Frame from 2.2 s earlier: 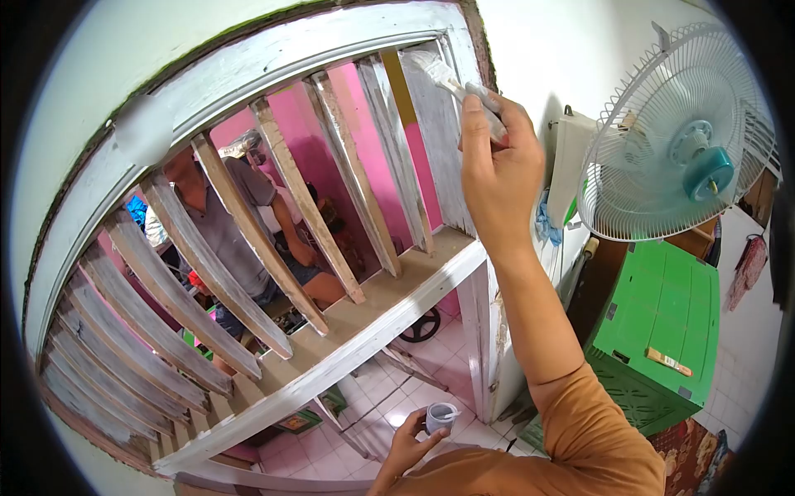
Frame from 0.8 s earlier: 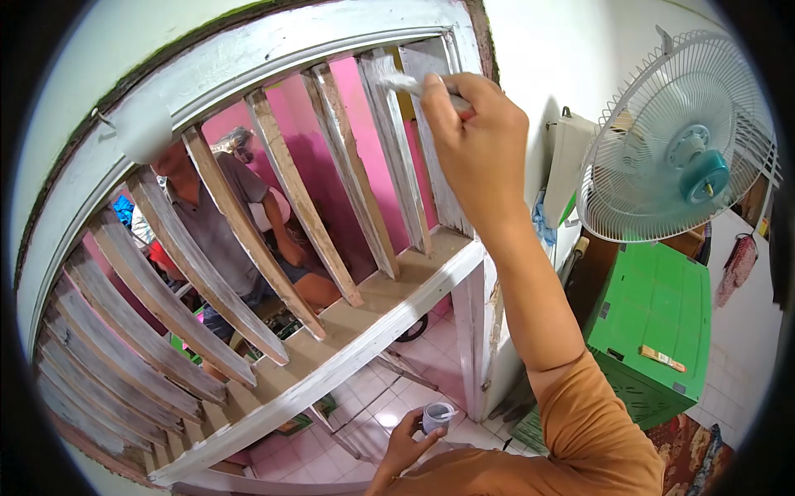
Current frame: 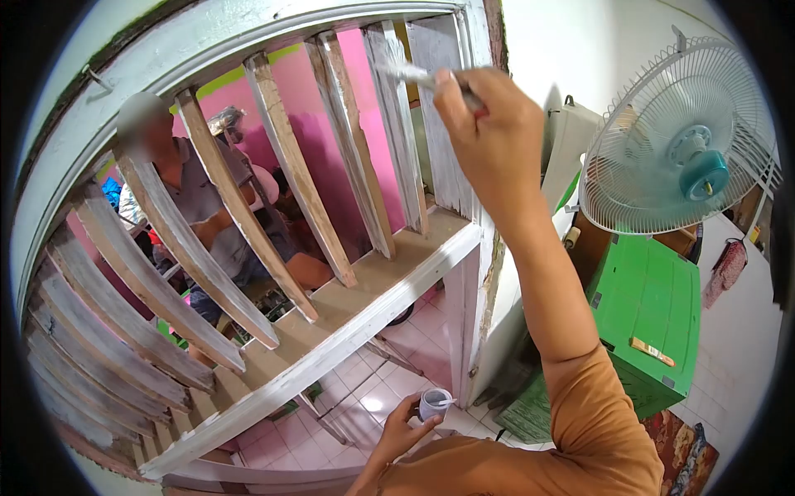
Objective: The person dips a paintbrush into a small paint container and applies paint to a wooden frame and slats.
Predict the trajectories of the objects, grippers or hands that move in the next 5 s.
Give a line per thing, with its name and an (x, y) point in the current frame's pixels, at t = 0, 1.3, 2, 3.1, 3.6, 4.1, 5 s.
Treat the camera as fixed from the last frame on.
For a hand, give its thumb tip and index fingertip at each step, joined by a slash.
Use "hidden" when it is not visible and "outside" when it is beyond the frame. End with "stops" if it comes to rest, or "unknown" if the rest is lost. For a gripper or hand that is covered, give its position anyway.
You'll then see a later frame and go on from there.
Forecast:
paint-covered white paintbrush: (429, 81) (518, 251) (488, 372) (458, 378) (459, 393) (456, 383) (464, 366)
small paint container: (434, 404) (426, 384) (438, 379) (444, 390) (447, 396) (444, 398) (440, 391)
left hand: (439, 419)/(425, 395) (432, 402)/(417, 372) (442, 397)/(430, 361) (443, 410)/(441, 375) (445, 414)/(448, 380) (441, 414)/(441, 379) (440, 406)/(435, 373)
right hand: (445, 82)/(458, 93) (554, 274)/(546, 252) (507, 378)/(507, 363) (480, 397)/(474, 389) (467, 398)/(461, 390) (454, 387)/(458, 382) (470, 356)/(472, 358)

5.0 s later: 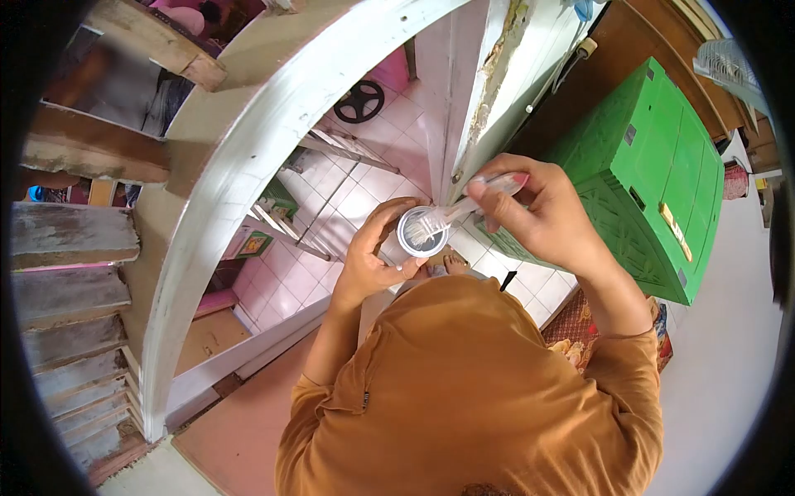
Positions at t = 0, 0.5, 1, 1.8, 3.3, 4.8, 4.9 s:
paint-covered white paintbrush: (462, 207) (479, 177) (573, 17) hidden hidden outside outside
small paint container: (420, 233) (412, 210) (412, 205) (379, 235) (390, 239) (387, 250) (387, 249)
left hand: (422, 256)/(411, 203) (421, 241)/(402, 182) (423, 240)/(396, 175) (394, 263)/(366, 212) (400, 265)/(377, 219) (397, 277)/(374, 230) (398, 277)/(375, 230)
right hand: (475, 193)/(475, 191) (530, 145)/(517, 157) (668, 49)/(633, 38) unknown

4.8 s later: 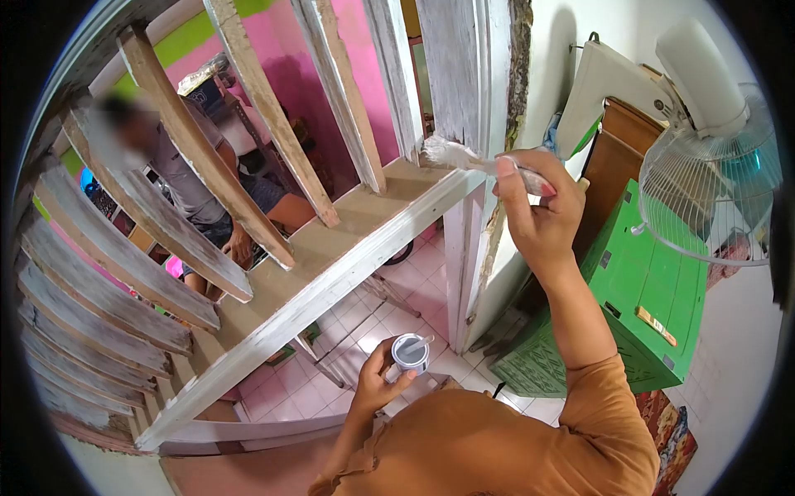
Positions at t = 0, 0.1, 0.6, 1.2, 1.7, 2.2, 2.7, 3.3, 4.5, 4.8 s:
paint-covered white paintbrush: (484, 165) (476, 168) (472, 154) (478, 161) (491, 144) (467, 148) (412, 170) (400, 164) (344, 40) outside
right hand: (498, 167)/(503, 161) (488, 167)/(493, 161) (488, 153)/(494, 150) (496, 156)/(498, 154) (502, 141)/(506, 139) (484, 165)/(490, 151) (433, 187)/(422, 172) (419, 174)/(413, 161) (361, 51)/(358, 38) outside

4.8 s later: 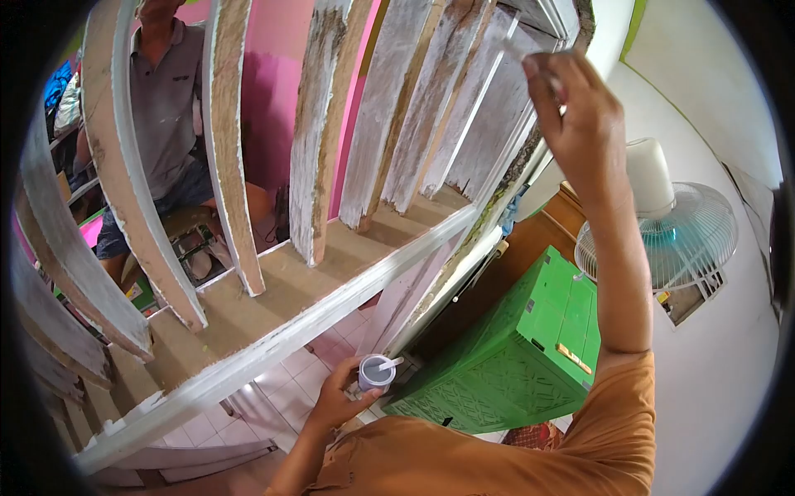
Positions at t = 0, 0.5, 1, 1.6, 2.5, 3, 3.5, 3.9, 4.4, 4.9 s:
paint-covered white paintbrush: (527, 62) (510, 133) (563, 56) (537, 34) (581, 92) (555, 127) (530, 144) (503, 167) (563, 72) (550, 133)
small paint container: (376, 373) (378, 374) (383, 375) (374, 375) (379, 376) (386, 376) stops
left hand: (379, 392)/(371, 359) (382, 395)/(372, 360) (387, 395)/(374, 359) (381, 394)/(366, 361) (384, 393)/(373, 363) (391, 392)/(379, 363) stops
right hand: (532, 75)/(541, 68) (513, 138)/(522, 132) (565, 57)/(569, 56) (541, 45)/(546, 37) (597, 104)/(588, 103) (573, 132)/(550, 130) (546, 146)/(529, 144) (517, 163)/(505, 167) (582, 76)/(559, 74) (564, 137)/(550, 134)

